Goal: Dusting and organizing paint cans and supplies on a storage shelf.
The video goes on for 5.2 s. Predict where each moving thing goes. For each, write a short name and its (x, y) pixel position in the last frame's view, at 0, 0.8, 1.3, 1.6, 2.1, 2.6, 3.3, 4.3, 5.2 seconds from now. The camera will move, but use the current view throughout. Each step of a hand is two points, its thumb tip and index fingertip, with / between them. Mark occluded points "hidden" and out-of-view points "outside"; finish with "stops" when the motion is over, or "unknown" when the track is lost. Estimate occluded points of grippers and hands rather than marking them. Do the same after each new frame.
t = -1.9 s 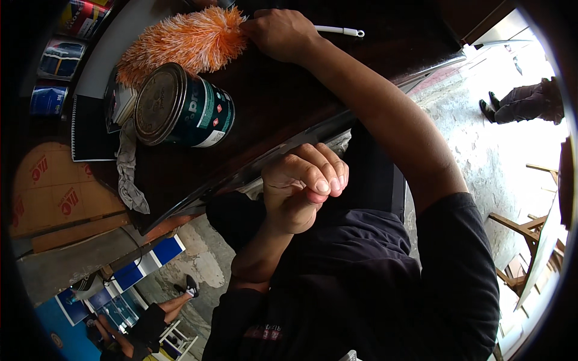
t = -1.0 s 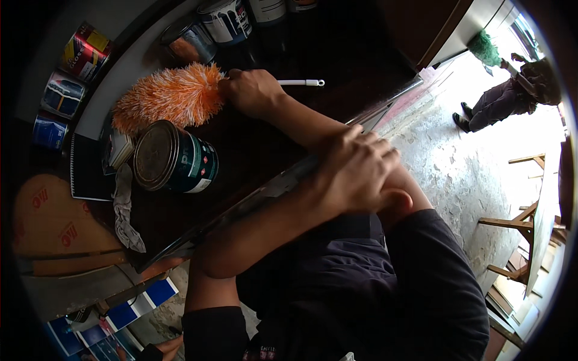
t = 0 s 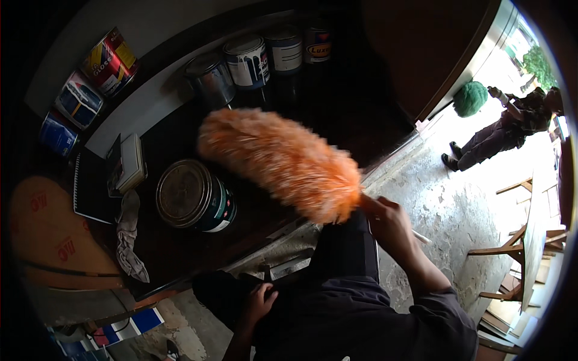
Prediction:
orange feather duster: (289, 167) (307, 120) (290, 138) (280, 149) (265, 168) (325, 129) (320, 127) (324, 126) (316, 126)
green and red paint can: (196, 197) (196, 197) (203, 191) (189, 193) (205, 215) (181, 189) (154, 31) stops
plain silver metal can: (210, 79) (210, 79) (210, 79) (210, 79) (210, 79) (210, 79) (210, 79) (210, 79) (160, 215)
left hand: (277, 291)/(273, 285) (274, 273)/(265, 265) (227, 221)/(182, 176) (227, 213)/(166, 197) (237, 244)/(178, 228) (212, 207)/(158, 180) (178, 34)/(134, 38) (228, 138)/(208, 128) (177, 222)/(141, 210)
right hand: (368, 205)/(357, 193) (407, 183)/(403, 178) (387, 200)/(381, 196) (361, 212)/(355, 207) (328, 236)/(330, 235) (377, 182)/(376, 183) (368, 194)/(365, 193) (378, 188)/(377, 188) (375, 179)/(377, 183)

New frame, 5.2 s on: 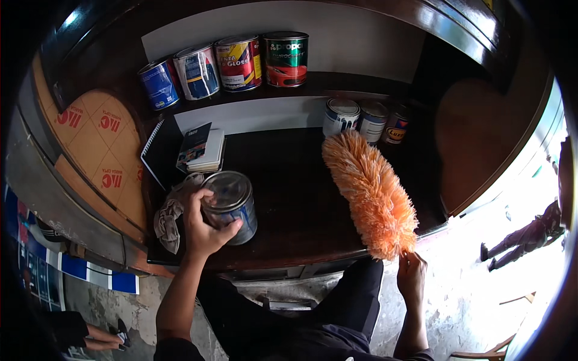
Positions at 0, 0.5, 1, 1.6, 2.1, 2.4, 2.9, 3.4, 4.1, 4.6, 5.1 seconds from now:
orange feather duster: (373, 196) (294, 181) (315, 180) (295, 168) (264, 199) (272, 178) (266, 191) (296, 197) (306, 201) (302, 205) (289, 211)
plain silver metal can: (228, 207) (210, 217) (213, 216) (212, 217) (218, 231) (216, 217) (214, 224) (223, 212) (264, 217) (272, 230) (242, 212)
left hand: (238, 220)/(214, 194) (232, 240)/(185, 202) (235, 241)/(195, 203) (236, 239)/(194, 198) (245, 237)/(208, 200) (241, 240)/(206, 199) (240, 239)/(202, 202) (245, 233)/(199, 200) (274, 244)/(244, 204) (276, 261)/(238, 222) (263, 237)/(221, 202)
right hand: (402, 253)/(402, 258) (351, 214)/(349, 211) (365, 218)/(363, 220) (364, 239)/(366, 242) (372, 242)/(368, 242) (368, 234)/(364, 236) (369, 238)/(365, 238) (346, 263)/(348, 267) (342, 263)/(341, 263) (339, 270)/(340, 268) (341, 270)/(339, 264)

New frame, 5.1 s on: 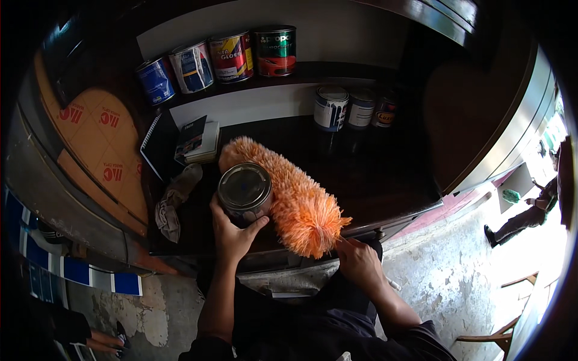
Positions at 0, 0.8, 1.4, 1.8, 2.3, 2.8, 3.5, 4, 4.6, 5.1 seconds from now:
orange feather duster: (289, 195) (249, 263) (265, 215) (291, 166) (291, 166) (291, 166) (291, 166) (291, 166) (267, 213) (251, 301)
plain silver metal can: (245, 193) (142, 284) (163, 269) (281, 267) (343, 234) (416, 155) (330, 47) (316, 51) stops
left hand: (265, 220)/(224, 187) (156, 305)/(125, 287) (182, 302)/(138, 276) (287, 302)/(250, 250) (318, 308)/(293, 267) (195, 306)/(179, 310) (243, 304)/(229, 294) (245, 307)/(232, 297) (257, 336)/(226, 328) (259, 334)/(224, 326)
right hand: (343, 249)/(341, 243) (345, 257)/(342, 256) (353, 234)/(348, 229) (336, 230)/(331, 195) (370, 259)/(367, 199) (455, 160)/(447, 134) (326, 38)/(361, 29) (333, 75)/(346, 54) (354, 272)/(352, 263) (314, 294)/(318, 292)

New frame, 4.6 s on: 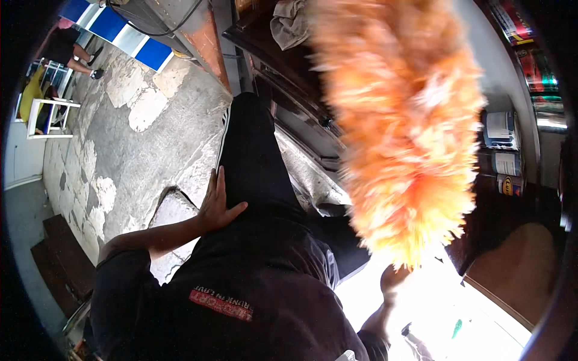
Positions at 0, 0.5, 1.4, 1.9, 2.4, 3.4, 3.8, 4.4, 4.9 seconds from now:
orange feather duster: (402, 131) (267, 162) (262, 146) (316, 164) (348, 214) (363, 234) (383, 254) (486, 173) (474, 155)
white and blue paint can: (500, 130) (500, 130) (500, 130) (500, 130) (500, 130) (494, 130) (461, 114) (427, 99) (425, 97)
left hand: (241, 202)/(219, 169) (244, 201)/(218, 165) (244, 199)/(219, 163) (249, 175)/(228, 140) (298, 182)/(297, 169) (494, 139)/(502, 109) (449, 126)/(469, 82) (398, 117)/(399, 53) (396, 122)/(402, 59)
right hand: (389, 254)/(394, 245) (323, 213)/(326, 214) (310, 201)/(314, 200) (334, 212)/(337, 218) (351, 260)/(350, 265) (357, 285)/(360, 293) (380, 303)/(382, 314) (455, 270)/(459, 262) (443, 233)/(445, 228)

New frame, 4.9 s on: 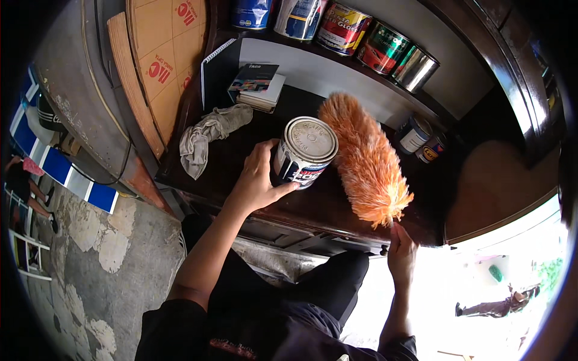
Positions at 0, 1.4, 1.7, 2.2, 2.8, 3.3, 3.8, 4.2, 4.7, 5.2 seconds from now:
orange feather duster: (367, 162) (403, 171) (413, 186) (378, 172) (334, 145) (333, 134) stops
white and blue paint can: (304, 153) (294, 139) (297, 139) (300, 141) (288, 139) (306, 147) (341, 161) (410, 160) (447, 99) (444, 94)
left hand: (296, 184)/(275, 138) (290, 163)/(267, 129) (291, 167)/(271, 132) (297, 171)/(275, 131) (290, 169)/(265, 130) (286, 172)/(278, 141) (301, 200)/(304, 170) (304, 205)/(305, 183) (306, 203)/(304, 186) (312, 201)/(309, 185)
right hand: (391, 231)/(391, 227) (410, 214)/(408, 214) (421, 239)/(419, 232) (397, 232)/(396, 221) (379, 186)/(375, 181) (362, 184)/(379, 158) (314, 183)/(373, 152) (400, 173)/(442, 157) (443, 93)/(470, 101) (445, 93)/(465, 94)

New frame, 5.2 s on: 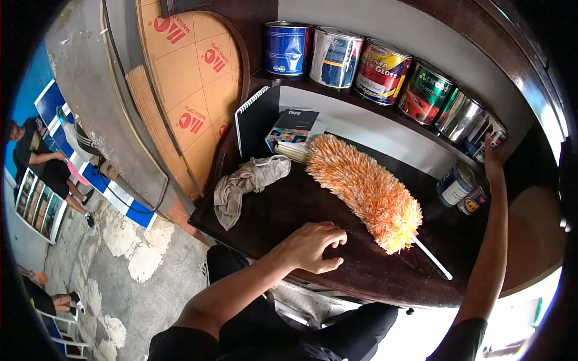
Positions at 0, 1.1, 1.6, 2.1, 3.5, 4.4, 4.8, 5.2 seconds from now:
orange feather duster: (368, 191) (429, 239) (429, 229) (430, 228) (346, 153) (367, 157) (332, 148) (348, 162)
TACO sample book: (294, 133) (293, 129) (298, 136) (336, 228) (334, 241) (392, 256) stops
crumpled gray rag: (244, 184) (244, 184) (244, 184) (244, 184) (244, 184) (244, 184) (203, 244) (192, 293)
left hand: (340, 260)/(339, 244) (310, 160)/(290, 120) (293, 156)/(299, 133) (326, 267)/(338, 230) (320, 245)/(307, 228) (312, 217)/(293, 189) (217, 253)/(208, 247) (195, 290)/(190, 292)
right hand: (486, 137)/(505, 134) (405, 328)/(402, 329) (394, 320)/(399, 310) (395, 320)/(398, 312) (400, 208)/(400, 205) (422, 207)/(422, 198) (397, 191)/(392, 180) (414, 222)/(408, 209)

